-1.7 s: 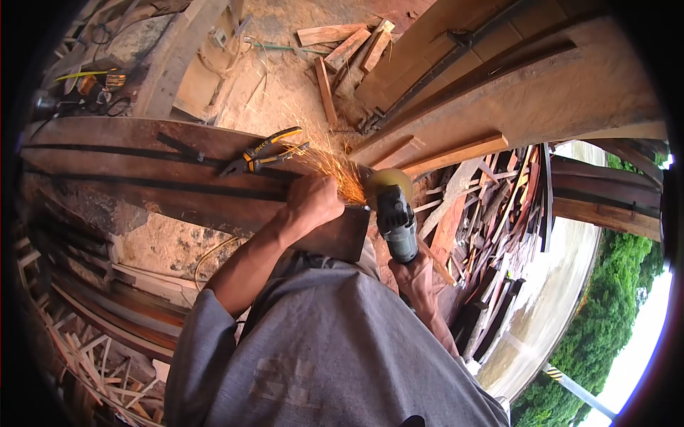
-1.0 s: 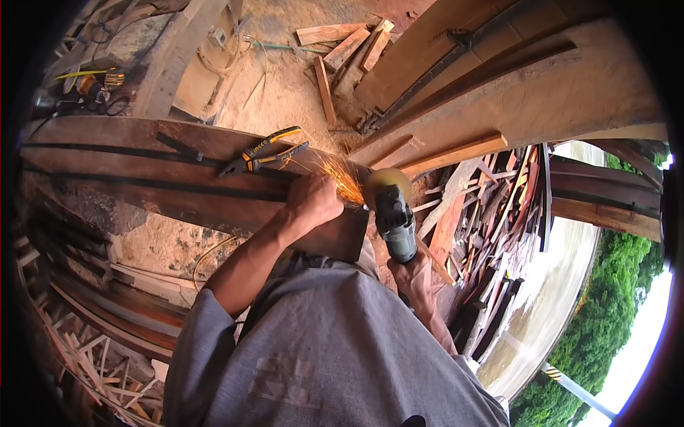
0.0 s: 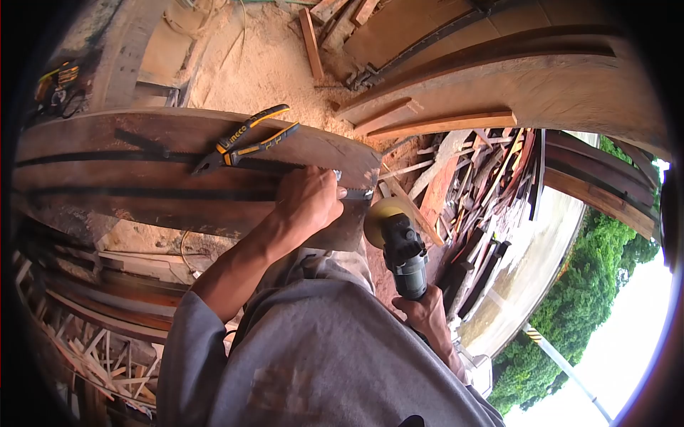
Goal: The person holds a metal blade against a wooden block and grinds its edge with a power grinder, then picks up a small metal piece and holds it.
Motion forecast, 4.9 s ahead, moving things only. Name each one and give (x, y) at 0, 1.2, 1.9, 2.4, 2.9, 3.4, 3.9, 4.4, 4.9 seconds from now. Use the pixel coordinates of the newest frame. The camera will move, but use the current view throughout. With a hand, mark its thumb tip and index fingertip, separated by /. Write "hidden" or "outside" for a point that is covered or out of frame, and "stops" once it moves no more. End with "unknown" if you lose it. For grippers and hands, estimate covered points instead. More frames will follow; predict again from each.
angle grinder with yellow disc: (403, 250) (399, 241) (399, 239) (414, 234) (394, 253) (392, 251) (392, 249) (408, 253) (405, 222)
right hand: (380, 247)/(386, 240) (374, 237)/(381, 229) (405, 289)/(412, 282) (399, 253)/(403, 239) (385, 246)/(378, 231) (371, 247)/(372, 232) (377, 260)/(382, 247) (392, 252)/(395, 243) (385, 224)/(390, 216)

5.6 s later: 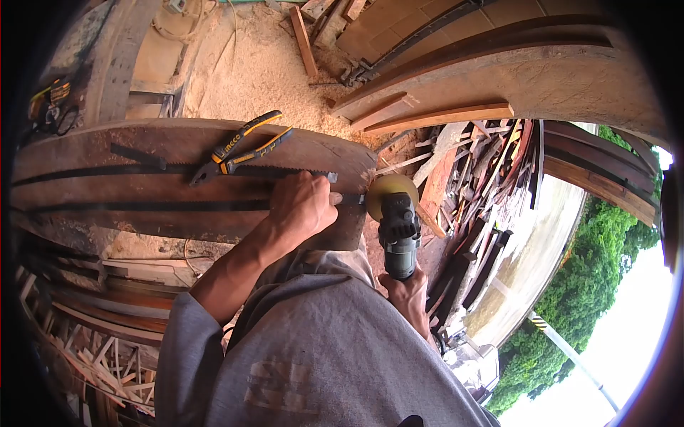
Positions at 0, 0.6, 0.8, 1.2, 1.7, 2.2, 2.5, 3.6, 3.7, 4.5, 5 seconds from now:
angle grinder with yellow disc: (398, 226) (395, 228) (396, 231) (395, 233) (394, 236) (392, 239) (393, 239) (389, 241) (385, 237) (399, 234) (396, 217)
right hand: (377, 227)/(376, 221) (374, 227)/(370, 223) (374, 229)/(370, 224) (373, 231)/(370, 227) (373, 234)/(370, 229) (372, 238)/(370, 232) (371, 241)/(370, 235) (378, 236)/(378, 228) (385, 239)/(384, 233) (388, 258)/(392, 253) (389, 256)/(397, 257)

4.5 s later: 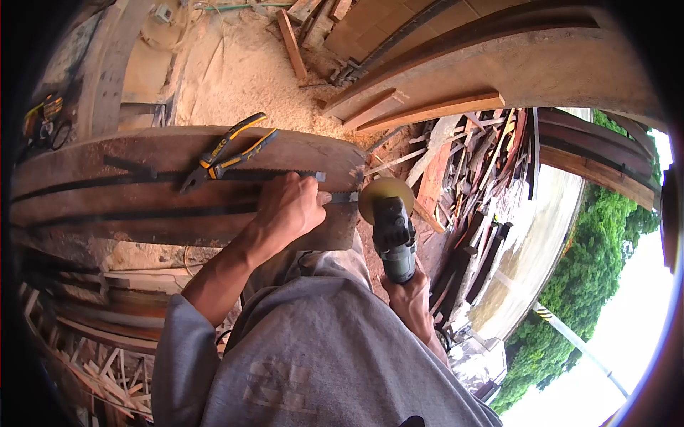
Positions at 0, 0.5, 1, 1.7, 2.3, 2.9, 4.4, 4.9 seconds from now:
angle grinder with yellow disc: (393, 231) (389, 214) (388, 213) (386, 217) (387, 218) (387, 219) (391, 242) (389, 241)
right hand: (383, 256)/(387, 250) (384, 253)/(392, 254) (385, 253)/(392, 251) (375, 223)/(377, 208) (366, 204)/(364, 189) (369, 226)/(371, 209) (374, 244)/(374, 236) (373, 241)/(371, 234)

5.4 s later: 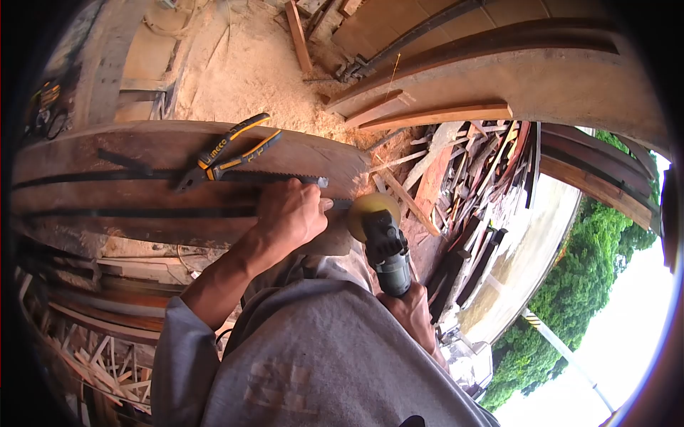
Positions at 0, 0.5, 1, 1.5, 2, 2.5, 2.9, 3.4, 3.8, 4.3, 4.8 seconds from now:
angle grinder with yellow disc: (386, 244) (403, 254) (398, 216) (392, 211) stops
right hand: (363, 244)/(361, 232) (381, 246)/(387, 238) (384, 256)/(394, 254) (383, 253)/(394, 252) (383, 251)/(392, 246) (384, 253)/(392, 247) (386, 254)/(394, 248) (386, 256)/(394, 250) (387, 258)/(395, 252) (388, 256)/(397, 251) (389, 259)/(396, 257)

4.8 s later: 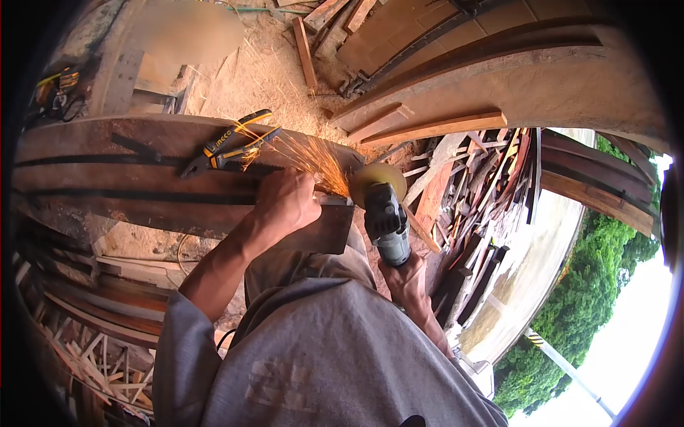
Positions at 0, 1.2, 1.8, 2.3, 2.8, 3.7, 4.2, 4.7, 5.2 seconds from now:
angle grinder with yellow disc: (385, 217) (432, 246) (417, 241) (415, 246) (412, 239) (421, 239) (421, 238) (395, 266) (366, 277)
long dark metal saw blade: (195, 197) (178, 214) (126, 306) (57, 313) hidden (52, 264) (78, 245) (188, 221) (205, 216)
left hand: (317, 191)/(306, 190) (329, 225)/(299, 222) (284, 284)/(255, 266) (135, 279)/(140, 265) (33, 268)/(78, 265) (139, 161)/(173, 201) (234, 189)/(233, 208) (319, 215)/(299, 218) (315, 214)/(298, 216)
right hand: (384, 259)/(391, 259) (396, 277)/(396, 275) (379, 273)/(384, 268) (379, 276)/(382, 273) (377, 274)/(379, 272) (379, 273)/(381, 268) (377, 274)/(381, 273) (363, 301)/(368, 300) (354, 307)/(359, 306)

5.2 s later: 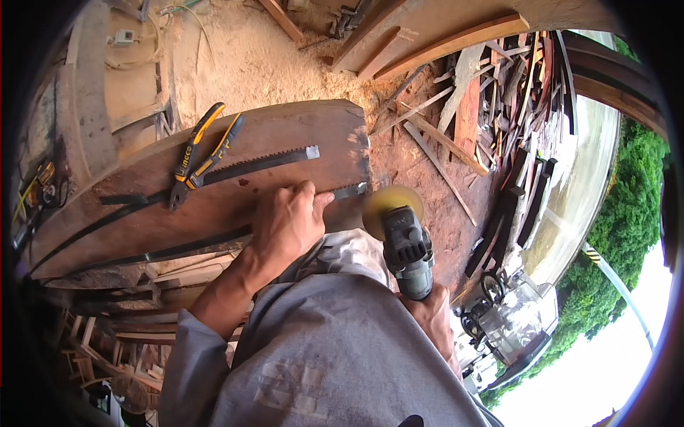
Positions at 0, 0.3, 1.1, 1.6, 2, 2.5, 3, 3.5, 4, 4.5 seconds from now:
angle grinder with yellow disc: (406, 243) (400, 240) (398, 237) (399, 238) (401, 237) (400, 237) (452, 230) (409, 220) (407, 207) (405, 198)
long dark metal saw blade: (205, 242) (206, 241) (204, 242) (203, 241) (202, 240) (203, 240) (196, 225) (198, 226) (193, 229) (193, 230)
left hand: (326, 193)/(307, 203) (326, 194)/(307, 204) (326, 194)/(309, 202) (328, 194)/(312, 202) (328, 193)/(311, 201) (327, 192)/(310, 201) (329, 177)/(306, 189) (327, 172)/(306, 183) stops
right hand: (398, 281)/(404, 278) (391, 274)/(398, 270) (382, 251)/(391, 247) (380, 248)/(389, 244) (380, 244)/(389, 240) (384, 247)/(395, 243) (426, 281)/(432, 280) (401, 257)/(408, 249) (403, 257)/(412, 251) (398, 251)/(408, 246)

